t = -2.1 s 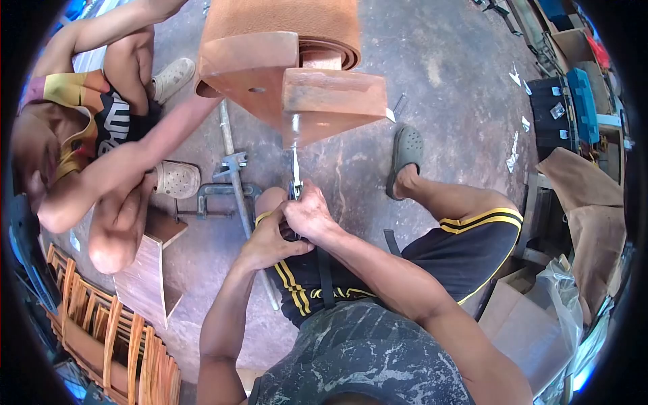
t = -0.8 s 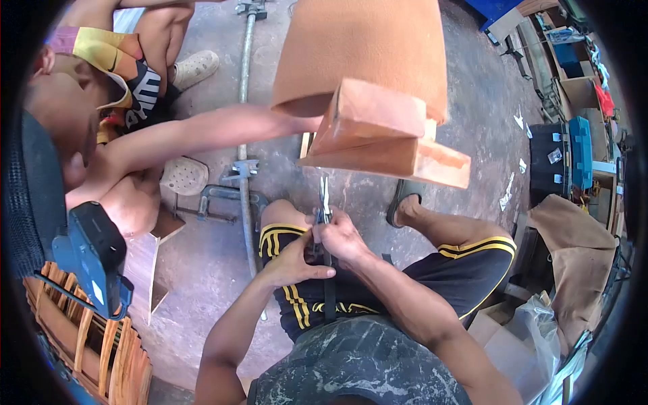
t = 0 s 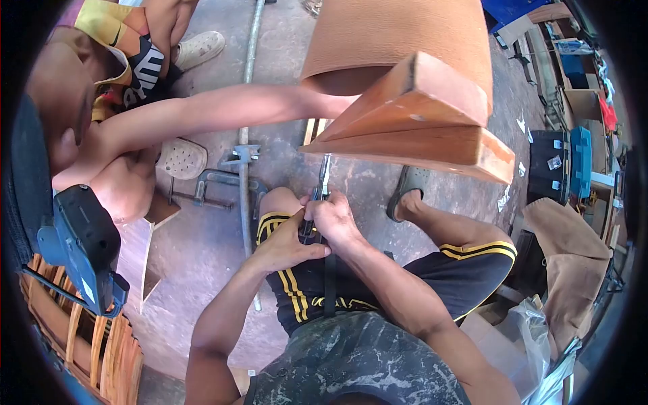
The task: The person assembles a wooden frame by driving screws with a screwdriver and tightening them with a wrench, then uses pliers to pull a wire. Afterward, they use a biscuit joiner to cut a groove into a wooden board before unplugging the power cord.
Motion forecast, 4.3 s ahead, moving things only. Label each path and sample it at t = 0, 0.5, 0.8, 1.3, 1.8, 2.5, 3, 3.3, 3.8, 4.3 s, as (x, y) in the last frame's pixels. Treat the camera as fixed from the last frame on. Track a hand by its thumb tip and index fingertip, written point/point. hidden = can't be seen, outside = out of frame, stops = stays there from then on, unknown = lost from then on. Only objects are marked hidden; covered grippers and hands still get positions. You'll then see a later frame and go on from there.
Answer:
left hand: (328, 256)/(312, 208) (324, 254)/(314, 216) (320, 255)/(313, 221) (324, 257)/(308, 216) (329, 264)/(323, 221) (341, 249)/(321, 201) (342, 238)/(322, 206) (339, 238)/(323, 207) (335, 241)/(326, 212) (346, 232)/(322, 204)
right hand: (313, 213)/(311, 197) (309, 203)/(309, 198) (309, 211)/(307, 195) (305, 199)/(309, 191) (319, 199)/(321, 193) (313, 195)/(313, 186) (317, 192)/(313, 194) (316, 192)/(316, 195) (318, 186)/(318, 194) (317, 195)/(316, 196)

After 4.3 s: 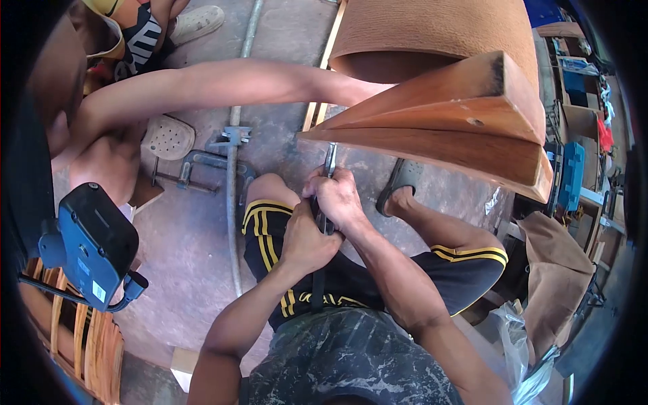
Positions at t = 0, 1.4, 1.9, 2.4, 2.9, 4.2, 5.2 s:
silver multi-tool pliers: (327, 176) (347, 202) (369, 254) (352, 239) (323, 193) (324, 209) (328, 207)
left hand: (341, 228)/(317, 196) (359, 256)/(319, 205) (364, 248)/(367, 222) (341, 215)/(347, 199) (327, 157)/(323, 150) (320, 159)/(317, 151) (326, 156)/(325, 147)
right hand: (313, 186)/(312, 187) (359, 240)/(334, 211) (386, 287)/(340, 260) (374, 285)/(322, 245) (330, 228)/(305, 188) (339, 216)/(312, 183) (325, 209)/(312, 190)

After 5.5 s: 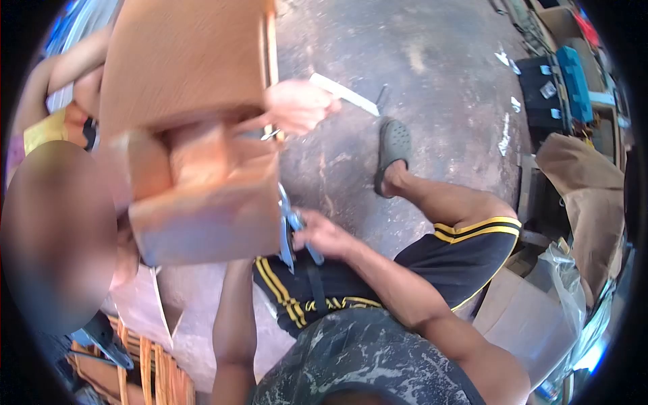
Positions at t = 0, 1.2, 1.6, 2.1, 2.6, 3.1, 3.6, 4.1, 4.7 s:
silver multi-tool pliers: (291, 223) (485, 196) (581, 136) (583, 106) (593, 66) (599, 122) (624, 190) (622, 204) (622, 204)
right hand: (295, 244)/(280, 230) (521, 158)/(498, 148) (605, 142)/(598, 144) (610, 118)/(599, 113) unknown

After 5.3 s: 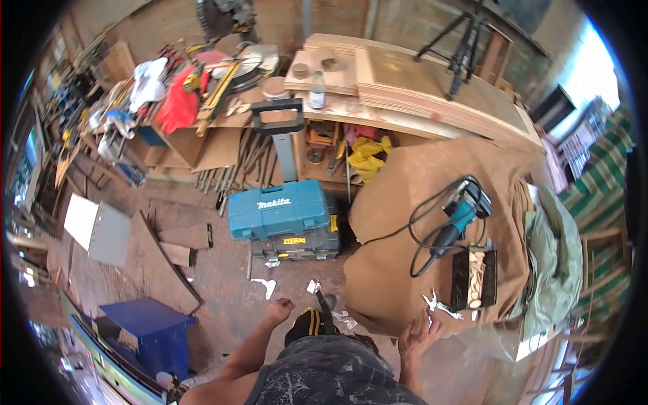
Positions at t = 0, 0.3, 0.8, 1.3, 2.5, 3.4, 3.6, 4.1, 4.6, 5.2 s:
left hand: (293, 305)/(290, 302) (285, 315)/(280, 312) (299, 369)/(294, 368) (272, 395)/(272, 395) (278, 392)/(287, 389) (300, 391)/(307, 387) (315, 383)/(320, 378) unknown
right hand: (414, 324)/(424, 311) (413, 311)/(420, 299) (393, 338)/(394, 329) (289, 354)/(282, 349) (136, 324)/(136, 321) (147, 388)/(143, 388) outside outside stops

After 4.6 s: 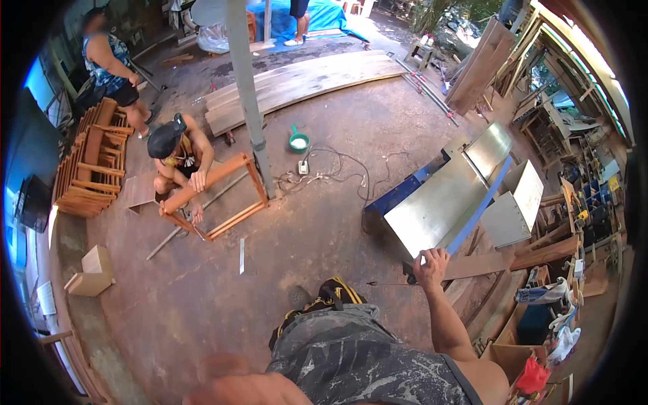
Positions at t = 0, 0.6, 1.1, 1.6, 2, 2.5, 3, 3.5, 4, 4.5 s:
left hand: outside outside outside (304, 315)/(296, 308) (290, 290)/(292, 285) (280, 335)/(276, 323) outside unknown
right hand: (423, 256)/(422, 254) (422, 259)/(423, 256) (422, 259)/(423, 257) (421, 259)/(422, 256) (421, 258)/(423, 255) (391, 240)/(396, 247) (332, 299)/(323, 292) (293, 396)/(284, 391) outside outside

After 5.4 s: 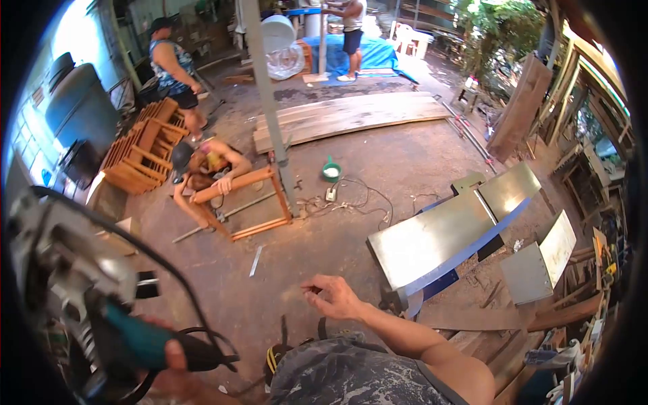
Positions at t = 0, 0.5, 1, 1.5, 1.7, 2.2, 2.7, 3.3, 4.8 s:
teal biscuit joiner with black cord: (127, 332) (287, 163) (341, 85) (366, 58) (376, 55) (381, 57) (376, 75) (366, 113) (364, 122)
left hand: (169, 342)/(128, 325) (301, 164)/(289, 149) (356, 78)/(350, 73) (384, 51)/(377, 47) (392, 47)/(387, 46) (393, 50)/(390, 50) (390, 68)/(388, 69) (377, 103)/(376, 107) (354, 125)/(351, 131)
right hand: (309, 296)/(303, 286) (336, 173)/(335, 168) (394, 145)/(395, 145) (412, 81)/(412, 80) (406, 70)/(406, 69) (426, 85)/(427, 87) (438, 91)/(438, 93) (423, 117)/(422, 119) (414, 115)/(412, 118)

